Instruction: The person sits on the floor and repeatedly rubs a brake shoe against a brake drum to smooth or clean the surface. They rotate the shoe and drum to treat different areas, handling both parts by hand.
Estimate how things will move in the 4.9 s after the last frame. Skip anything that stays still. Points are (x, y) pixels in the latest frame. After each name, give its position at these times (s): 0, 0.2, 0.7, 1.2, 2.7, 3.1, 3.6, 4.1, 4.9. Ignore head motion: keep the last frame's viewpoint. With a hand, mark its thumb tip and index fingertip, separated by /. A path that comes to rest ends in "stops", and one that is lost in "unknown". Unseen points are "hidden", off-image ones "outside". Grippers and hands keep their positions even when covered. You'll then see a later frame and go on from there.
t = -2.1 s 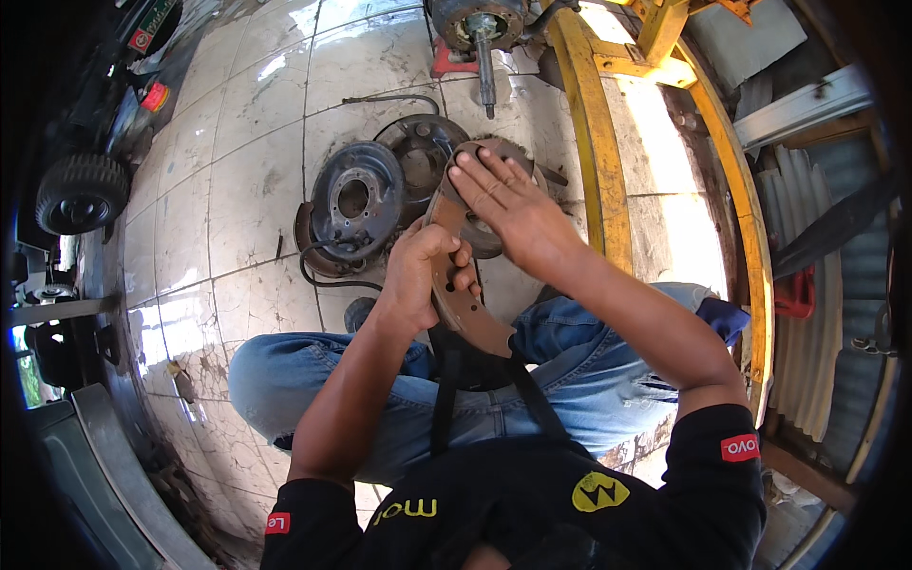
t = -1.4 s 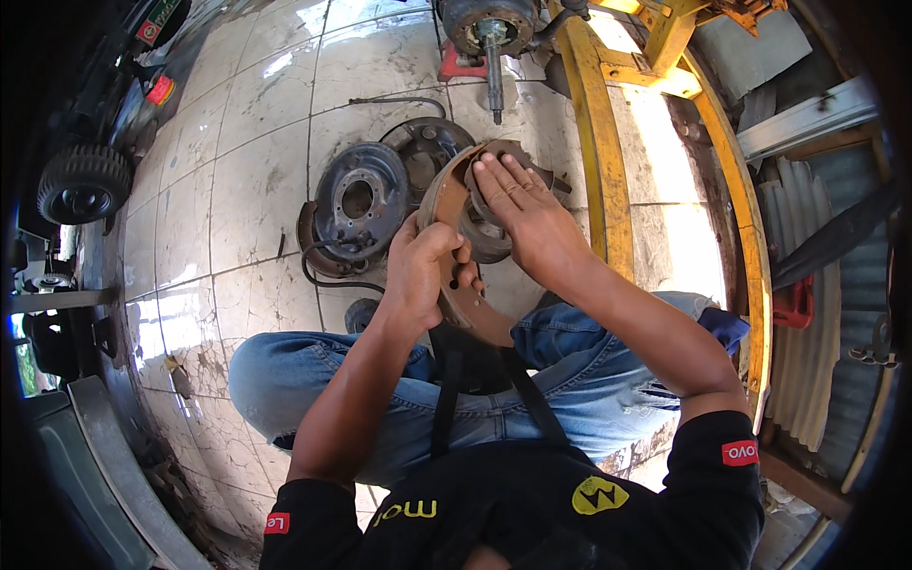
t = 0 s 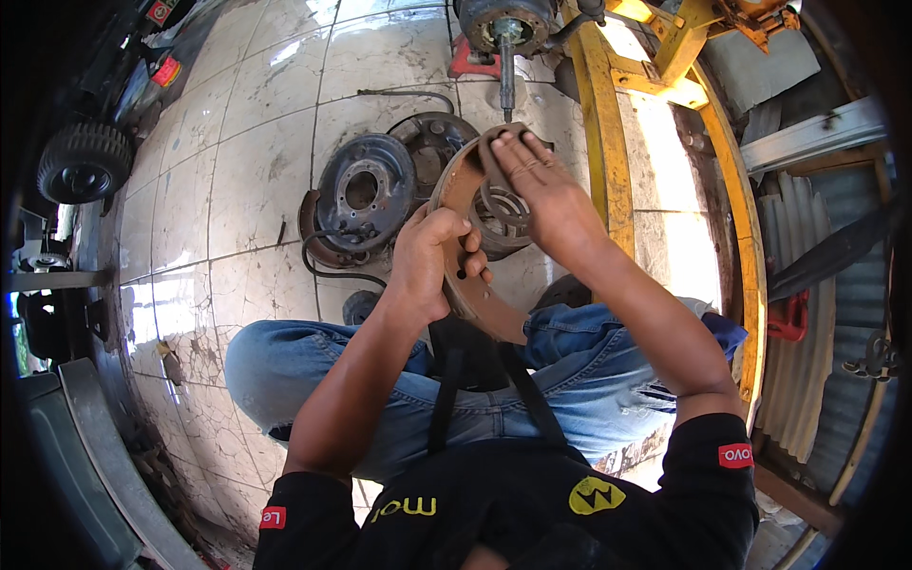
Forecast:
curved rusty brake shoe: (450, 228) (454, 229) (457, 236) (454, 236) (452, 237) (448, 245) (451, 246) (448, 238) (456, 225)
piece of brown sandpaper: (503, 151) (511, 137) (519, 138) (512, 145) (532, 132) (491, 151) (492, 150) (536, 138) (513, 137)
left hand: (462, 222)/(462, 212) (467, 224)/(468, 213) (469, 232)/(468, 219) (467, 232)/(467, 218) (466, 229)/(471, 210) (467, 229)/(468, 212) (470, 230)/(471, 213) (467, 233)/(470, 210) (473, 240)/(473, 211)
right hand: (526, 196)/(496, 145) (529, 194)/(498, 139) (523, 195)/(494, 145) (522, 208)/(483, 154) (531, 174)/(507, 122) (514, 193)/(485, 140) (520, 188)/(494, 135) (533, 184)/(501, 130) (532, 193)/(510, 128)

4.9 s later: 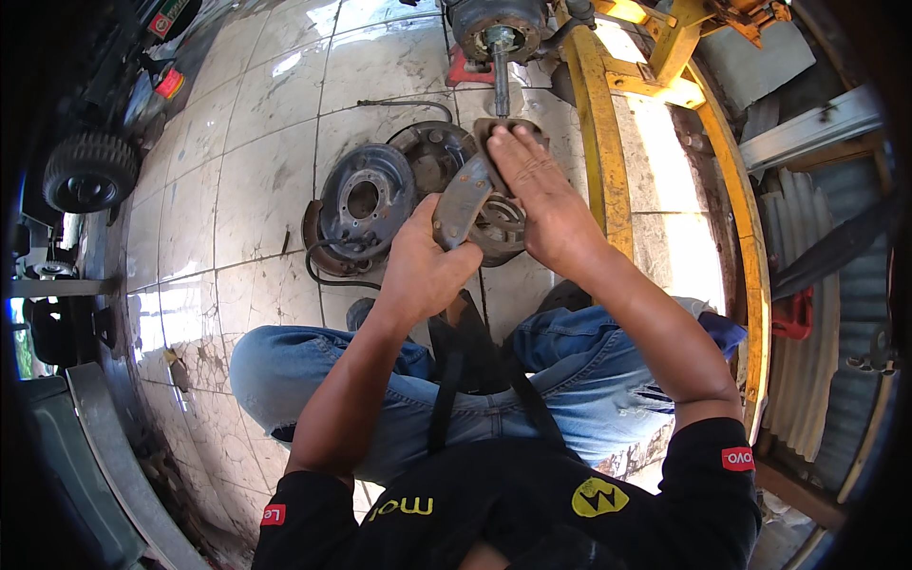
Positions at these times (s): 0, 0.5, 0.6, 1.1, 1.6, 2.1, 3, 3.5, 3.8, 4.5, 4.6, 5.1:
curved rusty brake shoe: (450, 231) (448, 226) (446, 228) (436, 243) (432, 225) (443, 232) stops
piece of brown sandpaper: (504, 142) (523, 136) (517, 137) (491, 163) (530, 137) (512, 167) (501, 169) stops
left hand: (468, 245)/(467, 216) (466, 245)/(470, 215) (458, 240)/(467, 214) (449, 228)/(456, 214) (440, 225)/(447, 212) (454, 239)/(459, 220) (455, 241)/(462, 219) (459, 242)/(460, 219) (461, 241)/(461, 220) (460, 242)/(460, 219) (458, 241)/(460, 218) (453, 237)/(455, 221)
right hand: (526, 198)/(500, 134) (529, 193)/(509, 132) (521, 197)/(497, 142) (505, 211)/(482, 159) (534, 191)/(519, 132) (506, 207)/(491, 161) (511, 205)/(488, 163) stops

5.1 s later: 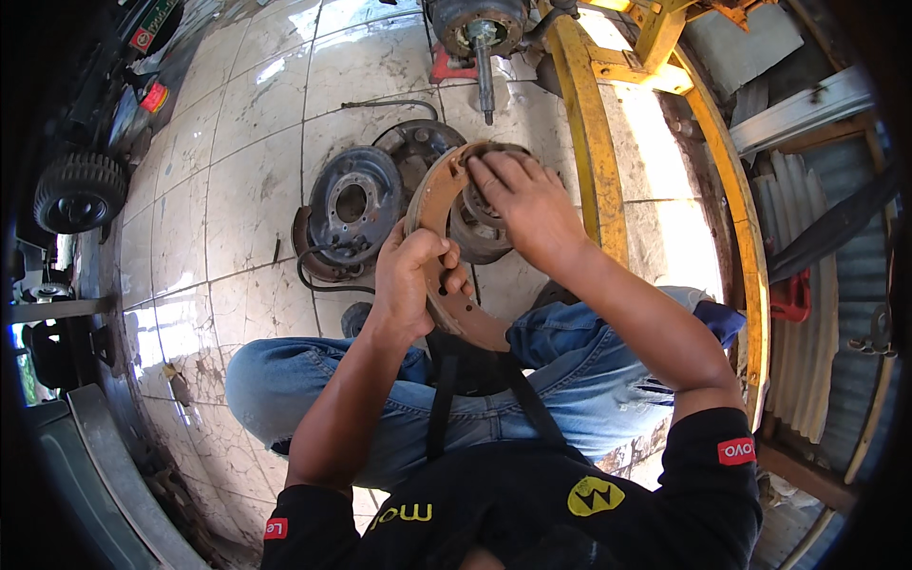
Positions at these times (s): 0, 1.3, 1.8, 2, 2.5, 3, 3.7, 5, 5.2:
piece of brown sandpaper: (489, 164) (480, 171) (479, 179) (484, 171) (503, 158) (489, 164) (481, 174) (475, 175) (477, 180)
right hand: (505, 202)/(478, 159) (491, 209)/(474, 167) (499, 211)/(472, 165) (503, 208)/(477, 162) (500, 198)/(486, 155) (496, 205)/(479, 161) (492, 210)/(474, 165) (494, 216)/(471, 171) (492, 218)/(471, 172)

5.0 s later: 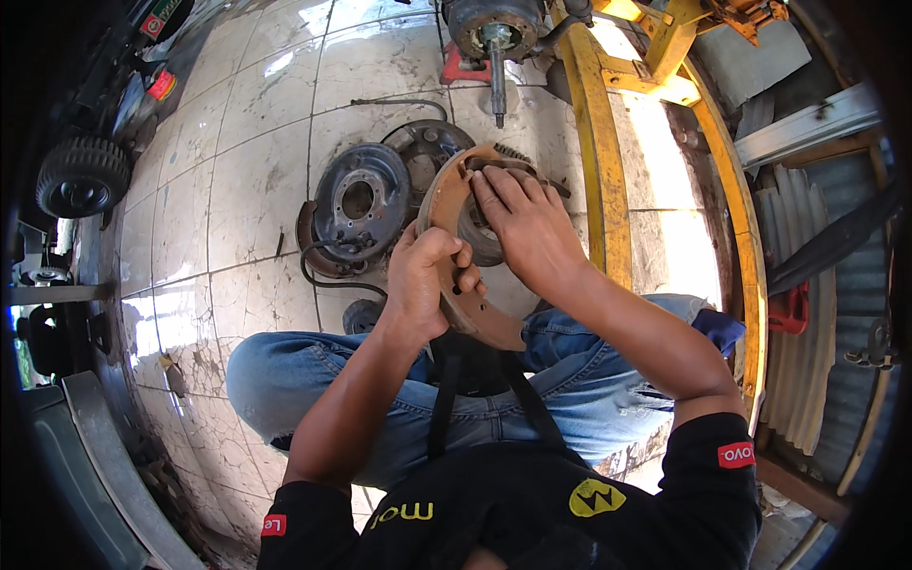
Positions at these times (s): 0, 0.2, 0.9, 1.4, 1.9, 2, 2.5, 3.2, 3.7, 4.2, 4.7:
curved rusty brake shoe: (440, 232) (439, 231) (447, 242) (446, 239) (455, 234) (460, 233) (469, 226) (472, 231) (462, 231) (461, 230) (444, 221)
piece of brown sandpaper: (487, 177) (489, 181) (494, 179) (493, 179) (494, 176) (508, 159) (509, 167) (523, 168) (511, 176) (514, 161) (572, 124)
left hand: (454, 238)/(453, 225) (451, 237)/(453, 224) (457, 243)/(458, 229) (458, 242)/(459, 230) (472, 231)/(470, 224) (474, 229)/(472, 223) (488, 225)/(484, 218) (479, 229)/(488, 225) (473, 232)/(484, 225) (468, 231)/(479, 224) (448, 245)/(463, 208)
right hand: (504, 218)/(484, 172) (502, 219)/(483, 174) (508, 213)/(486, 171) (504, 214)/(489, 170) (504, 209)/(492, 162) (507, 204)/(494, 158) (515, 200)/(503, 156) (534, 205)/(516, 160) (526, 212)/(508, 168) (533, 195)/(510, 154) (583, 179)/(571, 119)

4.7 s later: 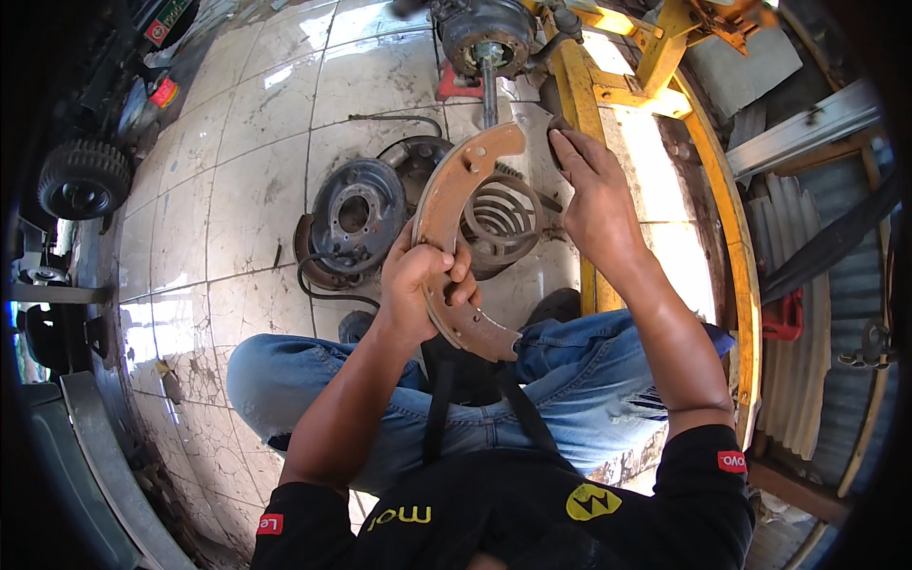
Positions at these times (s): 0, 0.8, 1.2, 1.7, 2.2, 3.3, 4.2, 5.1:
curved rusty brake shoe: (435, 234) (439, 239) (437, 244) (447, 263) (438, 248) (446, 257) stops
piece of brown sandpaper: (559, 140) (542, 143) (520, 157) (483, 199) (480, 198) (480, 223) stops
left hand: (438, 257)/(453, 221) (443, 267)/(460, 222) (442, 242)/(460, 226) (456, 252)/(455, 242) (447, 231)/(453, 231) (419, 224)/(466, 246) (421, 226)/(465, 246) (426, 224)/(468, 245)
right hand: (570, 192)/(557, 135) (550, 192)/(538, 135) (524, 205)/(507, 154) (502, 235)/(469, 201) (498, 241)/(474, 195) (493, 249)/(474, 196) (495, 250)/(475, 196) (500, 259)/(475, 196)

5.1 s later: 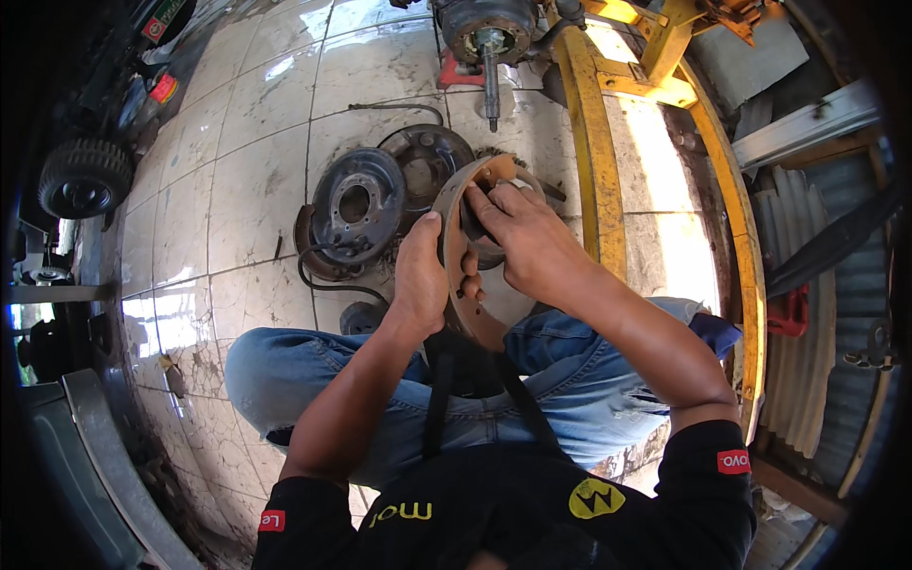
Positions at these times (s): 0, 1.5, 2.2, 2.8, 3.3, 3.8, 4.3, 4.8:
curved rusty brake shoe: (452, 248) (439, 244) (432, 243) (425, 243) (422, 240) (450, 239) (476, 241) (444, 224)
piece of brown sandpaper: (480, 211) (473, 218) (480, 199) (503, 157) (492, 164) (540, 155) (525, 156) (505, 153)
left hand: (425, 214)/(468, 235) (413, 210)/(460, 224) (408, 209)/(456, 211) (406, 213)/(450, 209) (406, 212)/(448, 206) (424, 211)/(465, 222) (481, 267)/(469, 212) (447, 260)/(445, 217)
right hand: (502, 249)/(476, 185) (496, 246)/(464, 189) (494, 234)/(468, 191) (518, 195)/(491, 152) (529, 193)/(482, 154) (535, 185)/(522, 129) (548, 204)/(521, 136) (535, 217)/(502, 144)

